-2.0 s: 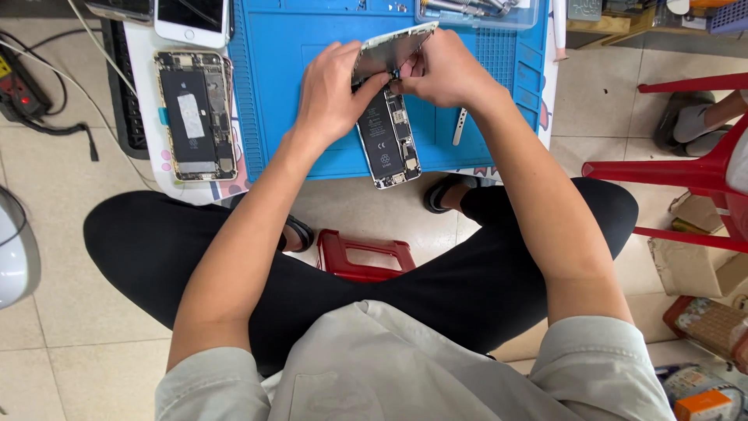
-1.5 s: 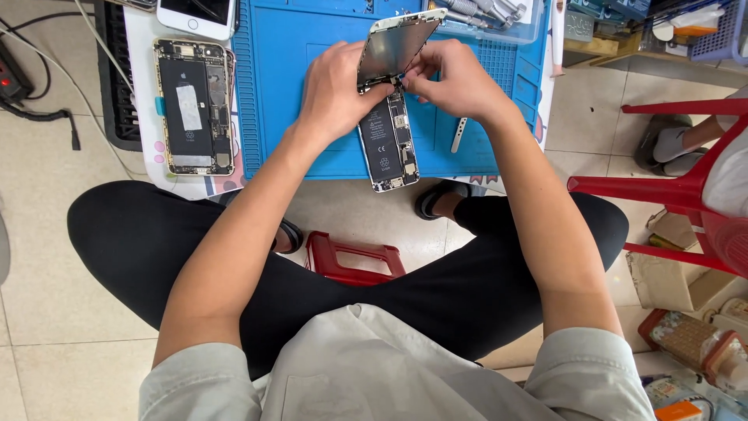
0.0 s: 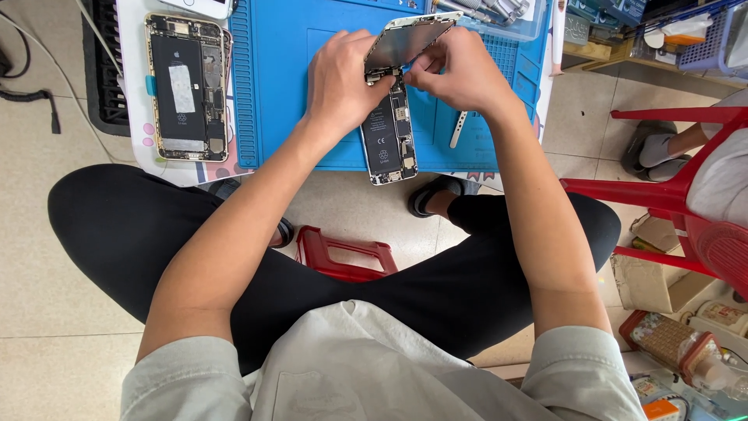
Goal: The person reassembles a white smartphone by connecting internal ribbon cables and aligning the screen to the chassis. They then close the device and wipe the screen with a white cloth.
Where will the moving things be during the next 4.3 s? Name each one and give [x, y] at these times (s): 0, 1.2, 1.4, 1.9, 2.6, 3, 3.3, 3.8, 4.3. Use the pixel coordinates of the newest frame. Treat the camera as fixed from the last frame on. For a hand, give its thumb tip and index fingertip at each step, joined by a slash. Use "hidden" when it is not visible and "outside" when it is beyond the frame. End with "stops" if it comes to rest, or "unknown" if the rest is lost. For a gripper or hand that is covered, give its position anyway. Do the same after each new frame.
right hand: [414, 76]/[412, 83] [408, 86]/[421, 79] [406, 86]/[419, 80] stops

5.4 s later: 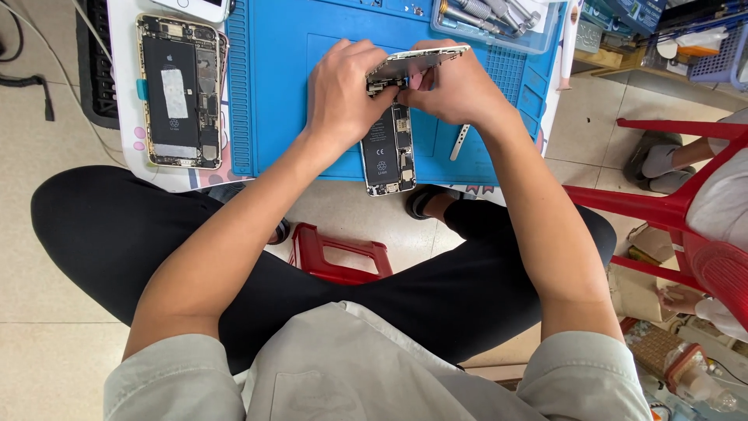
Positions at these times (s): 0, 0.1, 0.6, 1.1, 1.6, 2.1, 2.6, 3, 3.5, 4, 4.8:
white smartphone: [387, 136] [386, 135] [387, 135] [386, 135] [386, 133] [385, 133] [385, 135] [386, 133] [386, 133] [392, 140] [402, 134]
left hand: [391, 85]/[376, 82] [391, 85]/[376, 81] [389, 85]/[375, 82] [389, 87]/[375, 81] [387, 84]/[373, 81] [387, 85]/[375, 80] [390, 88]/[373, 80] [388, 85]/[376, 80] [392, 84]/[374, 77] [402, 100]/[383, 38] [400, 136]/[402, 93]
right hand: [404, 98]/[419, 89] [405, 97]/[419, 89] [404, 98]/[419, 92] [402, 95]/[421, 88] [404, 95]/[423, 92] [405, 97]/[419, 97] [400, 95]/[417, 93] [404, 94]/[418, 93] [405, 97]/[417, 77] [421, 76]/[410, 72] [421, 68]/[416, 71]

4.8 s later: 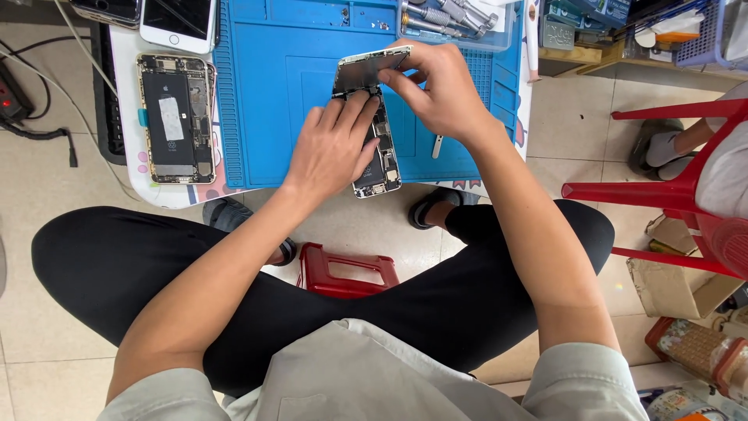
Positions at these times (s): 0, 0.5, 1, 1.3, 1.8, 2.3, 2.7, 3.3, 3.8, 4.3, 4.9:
right hand: [382, 70]/[378, 74] [383, 74]/[374, 71] [384, 75]/[375, 72] [382, 78]/[373, 75] [382, 84]/[368, 78] [389, 87]/[371, 81] [389, 92]/[372, 83] [390, 91]/[372, 87] [388, 93]/[372, 87] stops

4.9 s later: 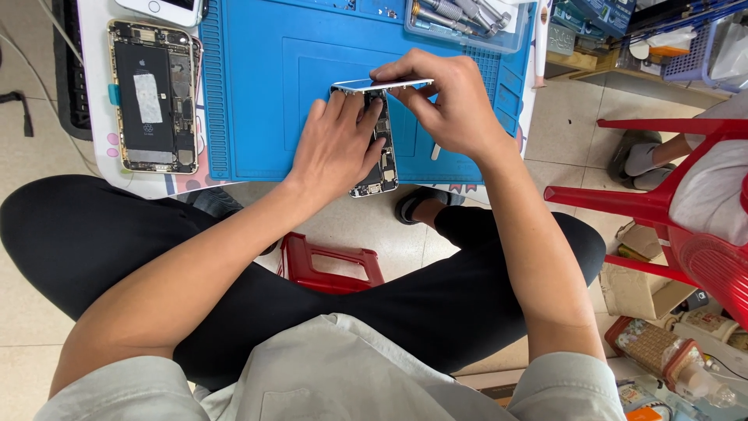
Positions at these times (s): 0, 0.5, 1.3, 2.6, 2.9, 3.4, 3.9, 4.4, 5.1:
left hand: [385, 135]/[376, 98] [378, 138]/[381, 99] [378, 140]/[375, 110] [359, 80]/[368, 70] [353, 78]/[355, 76] [351, 80]/[347, 85] [350, 83]/[351, 84] [348, 80]/[351, 82] [347, 90]/[352, 87]
right hand: [393, 86]/[377, 76] [394, 80]/[377, 76] [399, 104]/[385, 96] [425, 78]/[417, 61] [398, 93]/[392, 88] [392, 97]/[392, 95] [391, 101]/[394, 106] [398, 98]/[398, 115] [406, 119]/[420, 53]

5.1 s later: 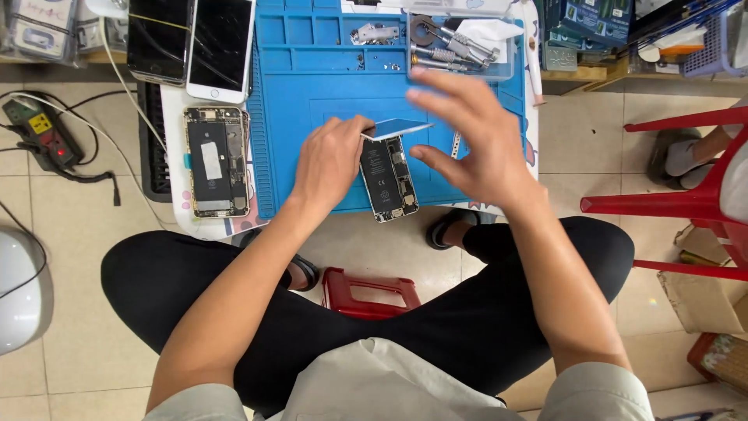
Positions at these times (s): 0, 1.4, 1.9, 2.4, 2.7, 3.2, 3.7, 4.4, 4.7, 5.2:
white smartphone: [387, 173] [386, 169] [405, 149] [413, 166] [426, 187] [422, 186] [422, 179] [390, 160] [446, 145] [417, 162]
left hand: [363, 133]/[367, 130] [378, 138]/[383, 123] [370, 151]/[386, 122] [399, 165]/[412, 164] [414, 186]/[425, 186] [420, 187]/[419, 183] [405, 189]/[413, 165] [374, 155]/[376, 147] [408, 161]/[399, 118] [408, 165]/[412, 160]
right hand: [407, 147]/[409, 95] [393, 218]/[386, 212] [428, 182]/[410, 167] [432, 168]/[432, 163] [435, 193]/[433, 187] [429, 190]/[426, 186] [441, 191]/[435, 184] [409, 183]/[406, 176] [460, 146]/[462, 147] [434, 163]/[435, 160]

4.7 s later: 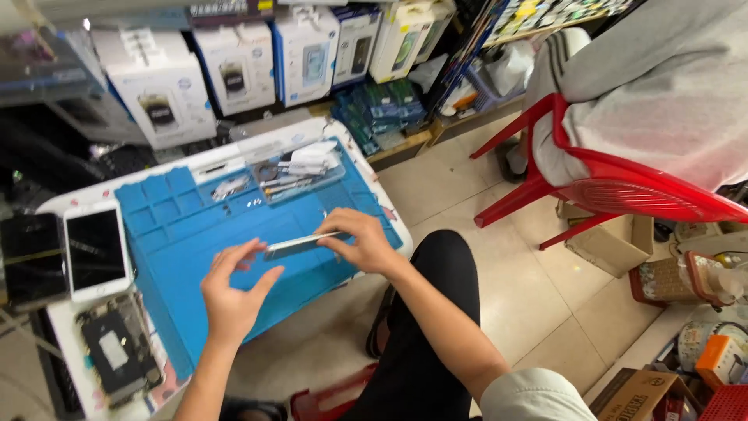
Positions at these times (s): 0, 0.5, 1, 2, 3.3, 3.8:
white smartphone: [304, 242] [290, 265] [286, 272] [287, 263] [279, 245] [260, 237]
left hand: [283, 267]/[259, 241] [286, 270]/[286, 264] [286, 279]/[284, 268] [277, 268]/[274, 265] [297, 275]/[252, 227] [252, 255]/[249, 236]
right hand: [315, 238]/[316, 239] [301, 259]/[300, 257] [301, 271]/[299, 267] [298, 258]/[297, 261] [301, 260]/[301, 269] [313, 217]/[305, 213]

